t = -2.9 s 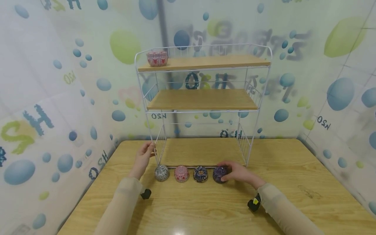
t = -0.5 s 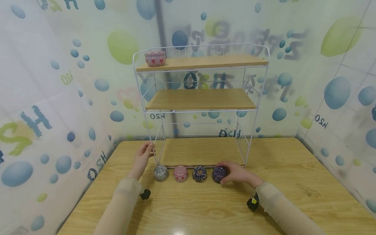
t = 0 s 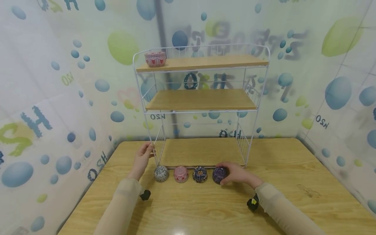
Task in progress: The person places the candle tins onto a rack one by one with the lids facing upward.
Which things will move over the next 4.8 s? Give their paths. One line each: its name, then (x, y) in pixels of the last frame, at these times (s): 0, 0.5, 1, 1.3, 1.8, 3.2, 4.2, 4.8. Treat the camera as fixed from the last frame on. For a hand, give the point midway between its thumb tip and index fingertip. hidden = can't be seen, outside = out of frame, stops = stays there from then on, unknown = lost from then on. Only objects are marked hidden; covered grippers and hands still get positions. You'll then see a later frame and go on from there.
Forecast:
purple patterned candle tin: (220, 174) (220, 175) (220, 174) (221, 173) (221, 172) (220, 164) stops
right hand: (215, 176) (215, 176) (215, 175) (216, 174) (215, 173) (215, 164) stops

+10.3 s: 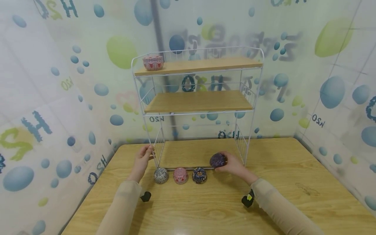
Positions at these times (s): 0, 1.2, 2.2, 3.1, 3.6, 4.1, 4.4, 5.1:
purple patterned candle tin: (218, 161) (218, 160) (218, 156) (219, 154) (217, 151) (216, 148) (216, 147) (217, 144)
right hand: (214, 162) (214, 161) (215, 157) (215, 154) (214, 151) (212, 148) (213, 148) (213, 145)

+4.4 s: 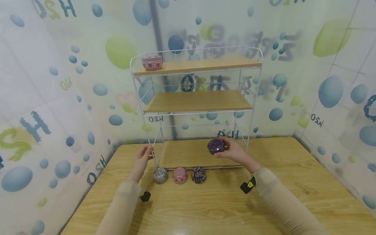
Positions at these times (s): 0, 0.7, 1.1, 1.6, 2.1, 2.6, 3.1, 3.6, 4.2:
purple patterned candle tin: (216, 146) (217, 143) (217, 141) (217, 138) (217, 135) (217, 133) (216, 130) (216, 126) (214, 121)
right hand: (212, 147) (212, 144) (214, 141) (213, 139) (213, 136) (213, 133) (211, 131) (212, 128) (210, 121)

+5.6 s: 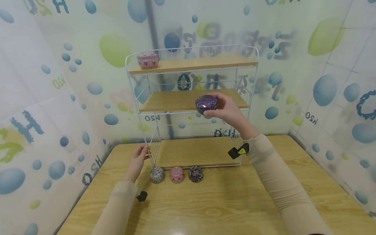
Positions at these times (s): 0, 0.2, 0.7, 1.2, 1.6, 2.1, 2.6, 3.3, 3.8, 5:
purple patterned candle tin: (206, 104) (206, 102) (206, 97) (205, 92) (203, 86) (201, 80) (197, 73) (195, 64) (195, 60) (187, 56)
right hand: (202, 104) (202, 102) (202, 98) (200, 92) (199, 87) (195, 80) (193, 73) (189, 64) (190, 60) (181, 57)

